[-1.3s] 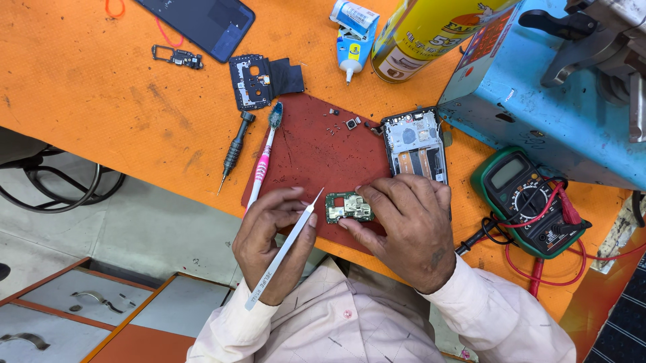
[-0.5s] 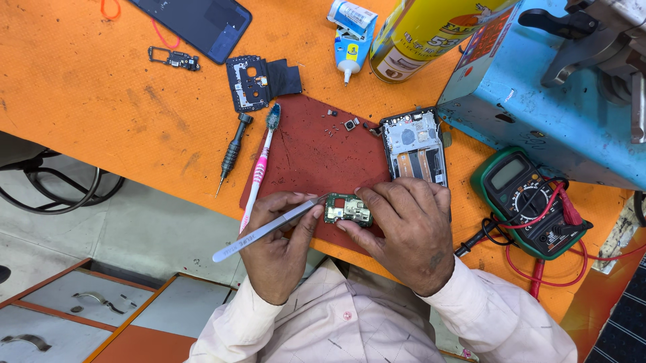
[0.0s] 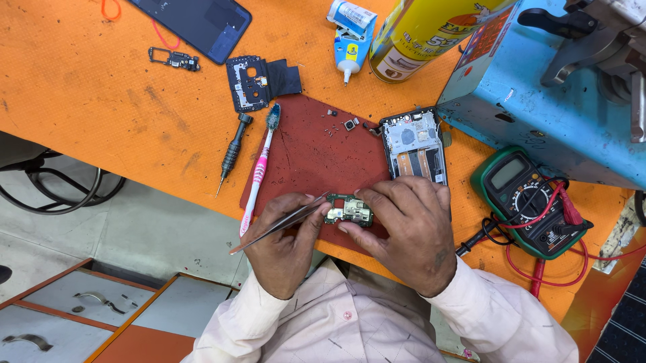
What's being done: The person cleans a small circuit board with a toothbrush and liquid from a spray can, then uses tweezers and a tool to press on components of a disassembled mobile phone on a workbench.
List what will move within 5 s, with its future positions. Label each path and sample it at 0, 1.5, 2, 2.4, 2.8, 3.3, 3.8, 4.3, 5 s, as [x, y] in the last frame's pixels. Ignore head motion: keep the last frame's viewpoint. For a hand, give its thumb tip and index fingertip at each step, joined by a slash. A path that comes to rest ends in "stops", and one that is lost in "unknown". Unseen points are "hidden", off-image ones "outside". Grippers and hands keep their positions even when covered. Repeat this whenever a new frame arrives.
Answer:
metal tweezers: [280, 224] [280, 230] [279, 229] [282, 232] [284, 231] [277, 237] [279, 235] [275, 237] [273, 237]

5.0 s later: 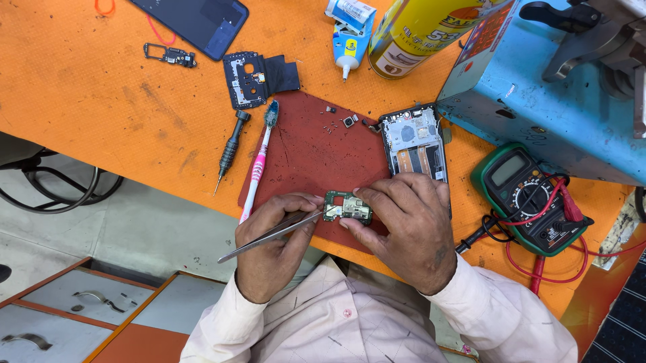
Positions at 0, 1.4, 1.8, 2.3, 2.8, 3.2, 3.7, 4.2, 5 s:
metal tweezers: [274, 235] [276, 240] [276, 240] [275, 238] [256, 231] [259, 227] [286, 233] [300, 237] [302, 238]
pink and white toothbrush: [258, 165] [258, 165] [258, 165] [258, 165] [274, 167] stops
left hand: [312, 216]/[307, 206] [316, 220]/[307, 211] [314, 220]/[307, 211] [314, 221]/[306, 212] [296, 208]/[281, 203] [302, 207]/[282, 195] [326, 210]/[308, 203] [339, 206]/[324, 202] [339, 207]/[325, 202]
right hand: [347, 227]/[360, 194] [348, 226]/[360, 195] [348, 227]/[360, 194] [347, 226]/[360, 193] [346, 238]/[357, 191] [352, 239]/[346, 176] [345, 228]/[358, 179] stops

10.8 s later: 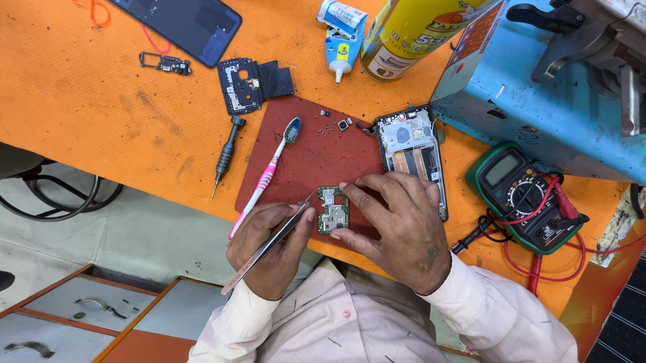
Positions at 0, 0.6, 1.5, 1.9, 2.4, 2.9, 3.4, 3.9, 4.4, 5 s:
metal tweezers: [268, 245] [277, 243] [282, 256] [277, 254] [276, 258] [276, 259] [275, 258] [274, 258] [275, 258] [269, 258]
left hand: [310, 214]/[290, 210] [315, 213]/[297, 212] [320, 225]/[301, 222] [318, 226]/[301, 220] [313, 234]/[308, 222] [314, 233]/[304, 226] stops

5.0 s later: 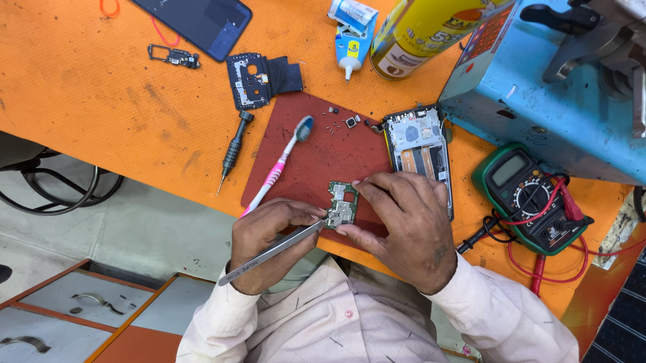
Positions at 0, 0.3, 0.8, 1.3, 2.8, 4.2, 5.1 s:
metal tweezers: [274, 251] [264, 249] [262, 244] [293, 254] [296, 253] [288, 254] [302, 172]
small green circuit board: [342, 206] [341, 208] [335, 210] [339, 207] [340, 207] [337, 205] [337, 190]
left hand: [317, 230]/[308, 223] [306, 223]/[296, 203] [305, 214]/[293, 201] [332, 217]/[319, 207] [336, 215]/[321, 211] [314, 219]/[315, 202] [301, 199]/[302, 182]
right hand: [342, 234]/[359, 186] [363, 225]/[343, 195] [345, 231]/[345, 184] [346, 227]/[354, 196] [346, 231]/[353, 198] [346, 228]/[353, 196] [355, 211]/[358, 184]

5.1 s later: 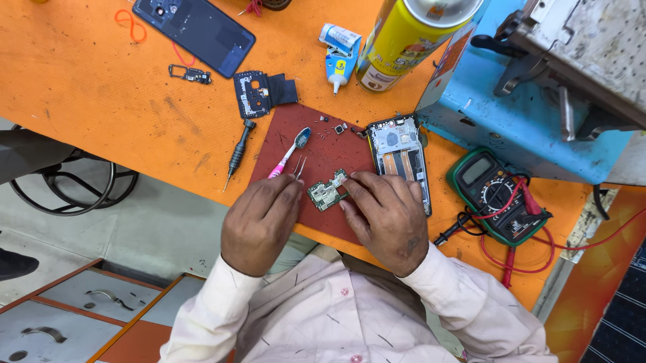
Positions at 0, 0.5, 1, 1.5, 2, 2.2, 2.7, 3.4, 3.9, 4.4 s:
metal tweezers: [297, 173] [300, 169] [305, 185] [308, 236] [282, 258] [275, 246] [274, 234] [281, 235] stops
small green circuit board: [329, 190] [338, 186] [339, 189] [340, 189] [340, 189] [340, 189] [341, 195] stops
left hand: [297, 197]/[297, 181] [297, 186]/[293, 166] [303, 200]/[298, 183] [317, 245]/[322, 226] [321, 249]/[320, 229] [316, 235]/[312, 220] [311, 215]/[301, 205] [319, 211]/[307, 205] [312, 214]/[306, 200] [313, 216]/[313, 204]
right hand: [344, 207]/[346, 183] [346, 215]/[351, 186] [351, 209]/[349, 190] [350, 223]/[343, 206] [342, 233]/[335, 224] [336, 222]/[337, 199] [333, 210]/[345, 180] [334, 211]/[340, 184] stops

